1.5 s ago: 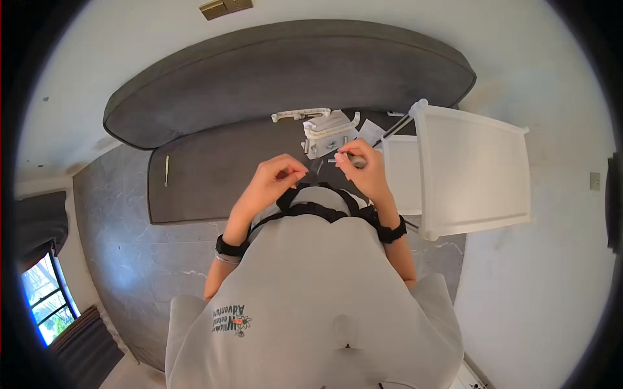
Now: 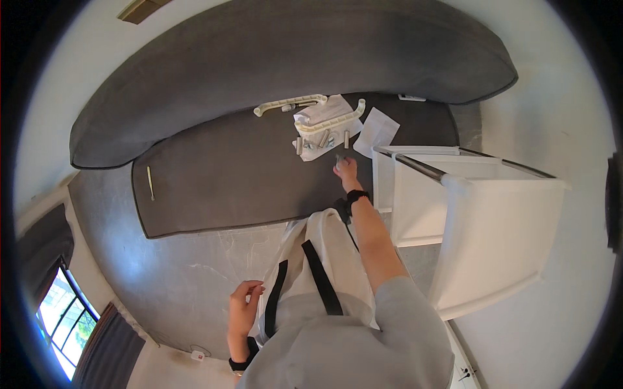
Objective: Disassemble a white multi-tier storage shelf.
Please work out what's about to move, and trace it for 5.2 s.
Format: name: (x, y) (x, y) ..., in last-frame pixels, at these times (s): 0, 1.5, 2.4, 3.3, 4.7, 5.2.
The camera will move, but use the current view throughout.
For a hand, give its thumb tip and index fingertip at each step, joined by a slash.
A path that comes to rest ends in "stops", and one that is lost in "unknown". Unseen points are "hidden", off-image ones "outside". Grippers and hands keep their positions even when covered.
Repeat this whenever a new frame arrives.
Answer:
white three-tier storage shelf: (462, 219) (476, 221) (491, 250) (502, 309) (438, 255) (433, 247)
long chrome tube: hidden hidden (513, 234) (511, 298) (384, 262) (380, 260)
long chrome tube: hidden hidden hidden (543, 311) (487, 256) (483, 253)
long chrome tube: hidden hidden hidden (565, 240) (379, 160) (380, 158)
left hand: (258, 288)/(260, 284) (381, 297)/(387, 290) (400, 300)/(394, 276) (328, 262)/(324, 250) (323, 262)/(310, 263) (319, 256)/(305, 257)
right hand: (340, 158)/(344, 157) (439, 247)/(442, 246) (519, 224)/(514, 232) (503, 291)/(505, 296) (348, 279)/(351, 267) (334, 277)/(340, 271)

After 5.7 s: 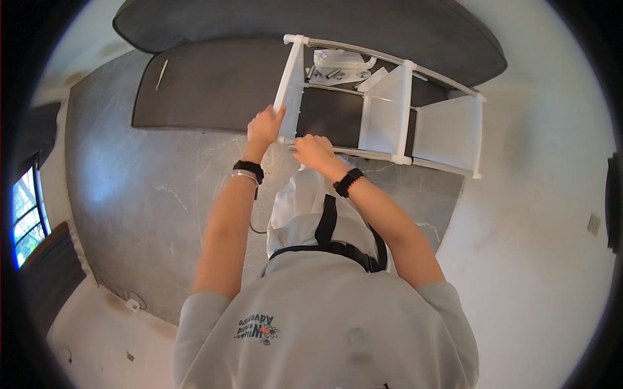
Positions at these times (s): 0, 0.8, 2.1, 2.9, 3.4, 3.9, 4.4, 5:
long chrome tube: (341, 152) (336, 149) (325, 149) (322, 154) (319, 159) (319, 162) (322, 159) (327, 156)
long chrome tube: (356, 50) (356, 47) (355, 48) (348, 50) stops
left hand: (283, 107)/(270, 115) (348, 141)/(346, 125) (360, 157)/(361, 152) (364, 160)/(361, 159) (363, 168)/(358, 165) (360, 170)/(352, 167) (362, 166)/(357, 162) (363, 165)/(364, 158)
right hand: (298, 156)/(302, 151) (416, 166)/(418, 158) (385, 168)/(395, 142) (389, 110)/(398, 104) (386, 113)/(396, 105) (384, 114)/(394, 106) (386, 115)/(395, 106) (385, 120)/(395, 112)

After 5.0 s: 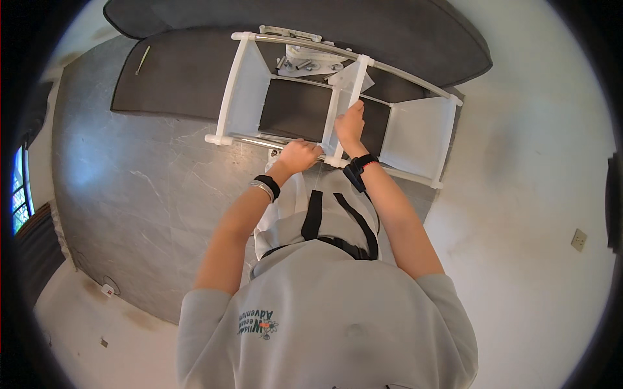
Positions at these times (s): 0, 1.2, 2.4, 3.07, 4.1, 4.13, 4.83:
long chrome tube: (279, 148) (275, 150) (275, 144) (285, 142) (278, 145) (278, 146) (288, 124)
left hand: (316, 159)/(317, 152) (317, 160)/(313, 157) (312, 159)/(308, 154) (324, 156)/(325, 149) (320, 156)/(313, 152) (317, 157)/(311, 154) (298, 124)/(295, 118)
right hand: (343, 115)/(354, 106) (344, 114)/(355, 105) (340, 113)/(352, 105) (346, 164)/(350, 151) (340, 159)/(342, 159) stops

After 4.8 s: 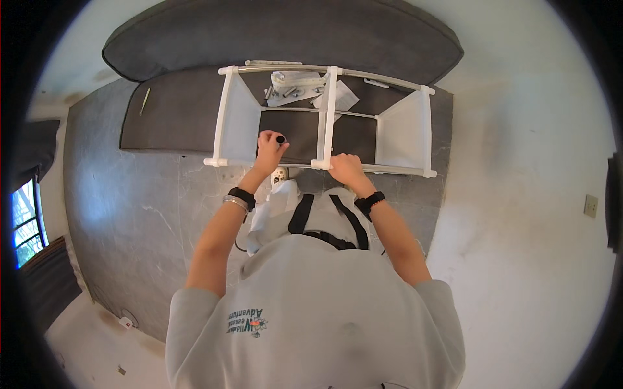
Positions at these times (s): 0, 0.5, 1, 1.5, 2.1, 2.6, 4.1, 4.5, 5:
white three-tier storage shelf: (326, 119) (327, 120) (326, 121) (329, 123) (332, 124) (341, 129) (329, 128) stops
long chrome tube: (274, 143) (286, 114) (293, 100) (309, 113) stops
long chrome tube: (281, 68) (281, 70) (282, 71) (286, 66) (291, 70) (304, 75) (286, 69) stops
left hand: (284, 142)/(280, 137) (272, 112)/(267, 115) (281, 108)/(273, 107) (317, 146)/(312, 136) (319, 147)/(315, 141) (353, 162)/(358, 145) (392, 182)/(387, 178) stops
right hand: (332, 167)/(334, 167) (332, 174)/(335, 172) (330, 177)/(331, 177) (366, 172)/(369, 165) (362, 171)/(366, 168) (401, 165)/(408, 160) (413, 152)/(421, 149) stops

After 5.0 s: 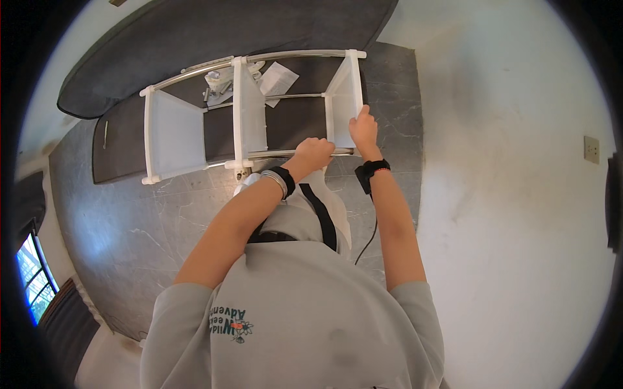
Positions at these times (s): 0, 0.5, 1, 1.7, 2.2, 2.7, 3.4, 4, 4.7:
white three-tier storage shelf: (250, 115) (248, 113) (248, 114) (257, 116) (261, 128) (252, 119) (246, 111) (249, 102) (260, 109)
long chrome tube: (300, 152) (304, 157) (236, 130) (210, 120) (231, 101) (225, 83) stops
long chrome tube: (192, 74) (192, 73) (192, 75) (205, 81) (205, 90) (199, 81) (193, 73) (191, 60) (201, 70)
left hand: (329, 158)/(326, 153) (330, 172)/(327, 165) (261, 126)/(254, 114) (200, 126)/(200, 129) (217, 95)/(221, 98) (212, 136)/(210, 130) (161, 149)/(155, 155) (157, 144)/(156, 153) (172, 155)/(169, 162)
right hand: (354, 118)/(363, 113) (354, 119)/(363, 114) (354, 120)/(363, 116) (362, 127)/(372, 120) (368, 130)/(376, 126) (361, 127)/(370, 120) (359, 127)/(368, 121) (373, 123)/(381, 120) (368, 138)/(379, 135)

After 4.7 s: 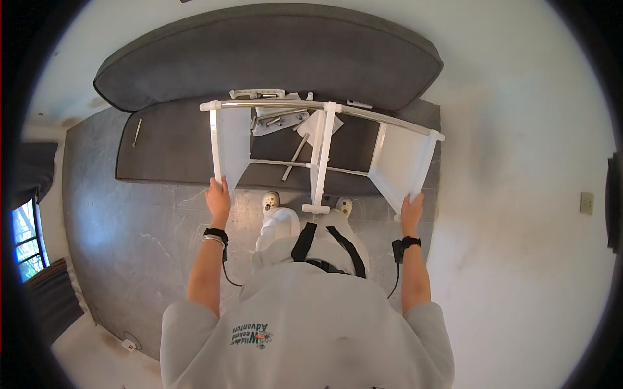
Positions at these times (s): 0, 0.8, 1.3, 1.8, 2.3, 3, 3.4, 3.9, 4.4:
white three-tier storage shelf: (322, 156) (314, 157) (294, 152) (304, 154) (299, 158) (298, 160) (294, 163) (304, 165) (311, 163)
long chrome tube: (272, 103) (270, 111) (271, 120) (276, 123) (277, 125) (277, 123) (272, 138) (272, 146) (273, 147)
left hand: (224, 179)/(219, 185) (231, 193)/(223, 190) (219, 117)/(213, 106) (222, 111)/(222, 112) (207, 119)/(209, 116) (201, 120)/(200, 117) (252, 139)/(250, 128) (290, 153)/(295, 140) (319, 149)/(318, 145)
right hand: (407, 196)/(416, 194) (255, 121)/(257, 106) (251, 128)/(257, 117) (232, 132)/(237, 127) (232, 134)/(238, 131) (296, 137)/(291, 121) (293, 148)/(288, 132) (332, 158)/(343, 134) (331, 151)/(337, 142)

